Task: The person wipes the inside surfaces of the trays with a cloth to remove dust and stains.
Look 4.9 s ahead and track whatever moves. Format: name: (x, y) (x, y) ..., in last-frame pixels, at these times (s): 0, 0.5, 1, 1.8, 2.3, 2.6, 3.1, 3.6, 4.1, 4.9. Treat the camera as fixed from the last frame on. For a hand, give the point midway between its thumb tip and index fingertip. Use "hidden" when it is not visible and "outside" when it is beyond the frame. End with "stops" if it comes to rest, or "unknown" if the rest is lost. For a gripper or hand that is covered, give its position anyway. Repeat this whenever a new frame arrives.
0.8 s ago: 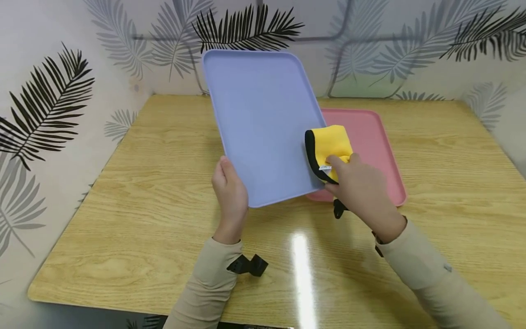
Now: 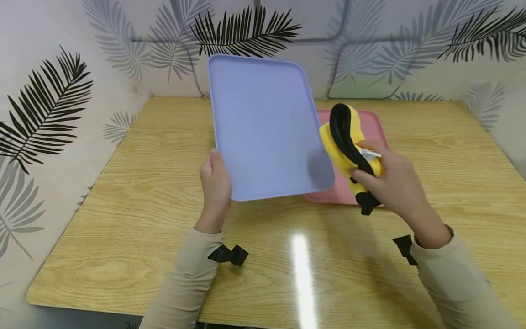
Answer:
blue plastic tray: (270, 128) (247, 133) (247, 145) (248, 151) stops
yellow cloth with black trim: (350, 148) (391, 148) (388, 155) (383, 156) (386, 158) (382, 159) (378, 161) (375, 163) (372, 165) (366, 167)
left hand: (228, 155) (207, 147) (209, 150) (207, 165) (226, 146) (253, 142) (286, 147) (300, 161) (302, 166) (300, 169)
right hand: (348, 159) (382, 155) (380, 160) (376, 162) (378, 162) (376, 163) (372, 165) (369, 166) (367, 167) (362, 168)

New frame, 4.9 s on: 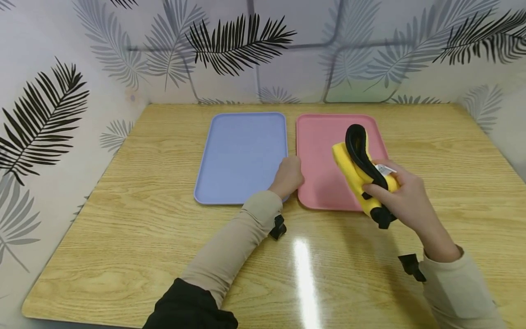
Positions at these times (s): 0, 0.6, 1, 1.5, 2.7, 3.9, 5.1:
pink plastic tray: (343, 162) (346, 160) (346, 159) (344, 160) (333, 174) (340, 180) (327, 175)
yellow cloth with black trim: (362, 173) (364, 174) (364, 175) (363, 172) (324, 121) (326, 113) (360, 121)
left hand: (297, 174) (304, 170) (304, 166) (303, 164) (287, 190) (293, 196) (285, 191)
right hand: (358, 174) (359, 174) (359, 175) (358, 173) (323, 131) (321, 125) (347, 128)

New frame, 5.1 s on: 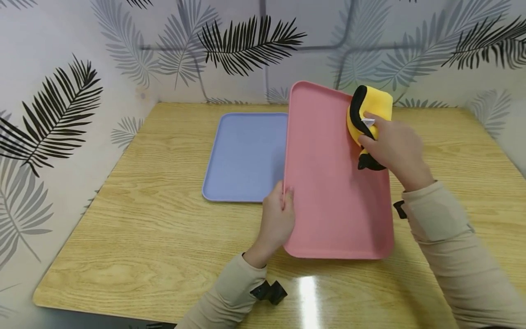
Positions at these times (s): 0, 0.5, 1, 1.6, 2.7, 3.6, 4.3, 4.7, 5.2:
pink plastic tray: (339, 173) (341, 172) (342, 173) (335, 169) (336, 168) (339, 168) (324, 162) stops
yellow cloth with black trim: (369, 122) (336, 119) (321, 119) (349, 119) (330, 122) (327, 129) (362, 137) (359, 137) (330, 136)
left hand: (294, 189) (297, 189) (298, 187) (291, 185) (294, 186) (295, 185) (284, 181) (287, 182) (288, 182)
right hand: (356, 129) (327, 129) (314, 132) (341, 128) (320, 134) (322, 143) (350, 145) (344, 145) (318, 145)

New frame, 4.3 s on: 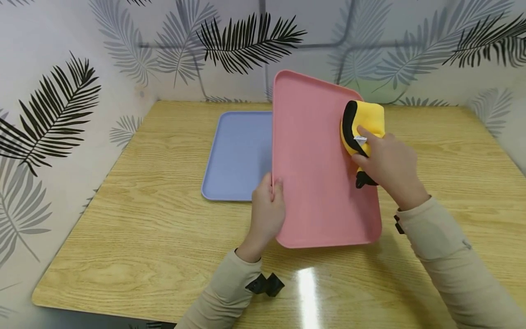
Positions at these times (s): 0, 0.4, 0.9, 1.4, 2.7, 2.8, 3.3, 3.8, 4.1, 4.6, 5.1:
pink plastic tray: (324, 162) (326, 163) (327, 164) (336, 165) (320, 159) (319, 160) (319, 159) (324, 159) (323, 159) (314, 155) (313, 154)
yellow cloth with black trim: (362, 136) (359, 136) (330, 135) (307, 140) (355, 146) (347, 147) (313, 146) (298, 147) (310, 148) (350, 150) (348, 153)
left hand: (284, 180) (286, 181) (288, 181) (292, 185) (281, 176) (279, 176) (279, 175) (277, 178) (278, 178) (272, 174) (271, 173)
right hand: (350, 144) (344, 144) (318, 144) (302, 154) (340, 153) (335, 153) (304, 158) (296, 169) (309, 168) (339, 159) (333, 160)

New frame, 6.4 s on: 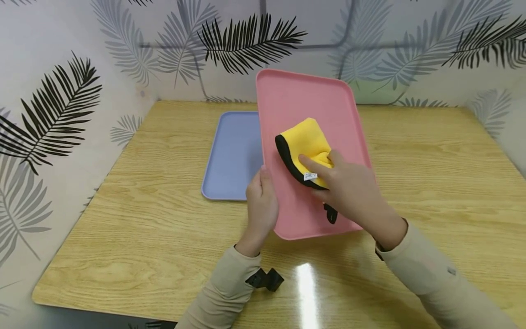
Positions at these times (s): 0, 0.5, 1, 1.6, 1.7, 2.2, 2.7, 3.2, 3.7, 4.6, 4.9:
pink plastic tray: (315, 153) (305, 149) (305, 149) (307, 149) (309, 148) (312, 148) (295, 142) (292, 140) (295, 139) (302, 142) (304, 141)
yellow cloth with black trim: (306, 157) (340, 157) (345, 157) (302, 161) (295, 162) (288, 167) (326, 162) (342, 163) (320, 165) (287, 174) (299, 174)
left hand: (271, 174) (266, 171) (266, 171) (268, 171) (268, 171) (269, 167) (260, 167) (259, 164) (261, 162) (264, 163) (261, 167)
right hand: (303, 176) (330, 166) (331, 165) (295, 176) (289, 179) (289, 189) (319, 176) (331, 170) (310, 175) (284, 199) (296, 195)

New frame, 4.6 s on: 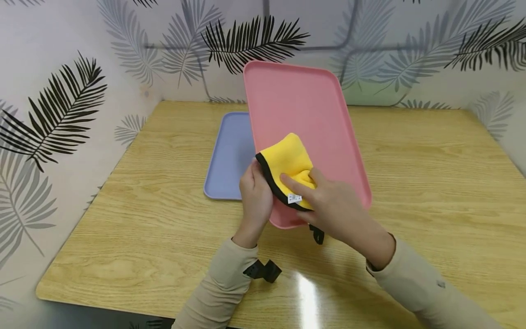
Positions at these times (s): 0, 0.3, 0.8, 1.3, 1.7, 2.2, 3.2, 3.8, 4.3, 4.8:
yellow cloth with black trim: (288, 174) (301, 174) (342, 165) (347, 167) (341, 168) (314, 170) (301, 175) (352, 169) (345, 168) (318, 176)
right hand: (286, 199) (298, 195) (332, 176) (336, 174) (327, 172) (304, 178) (299, 196) (341, 176) (333, 175) (308, 184)

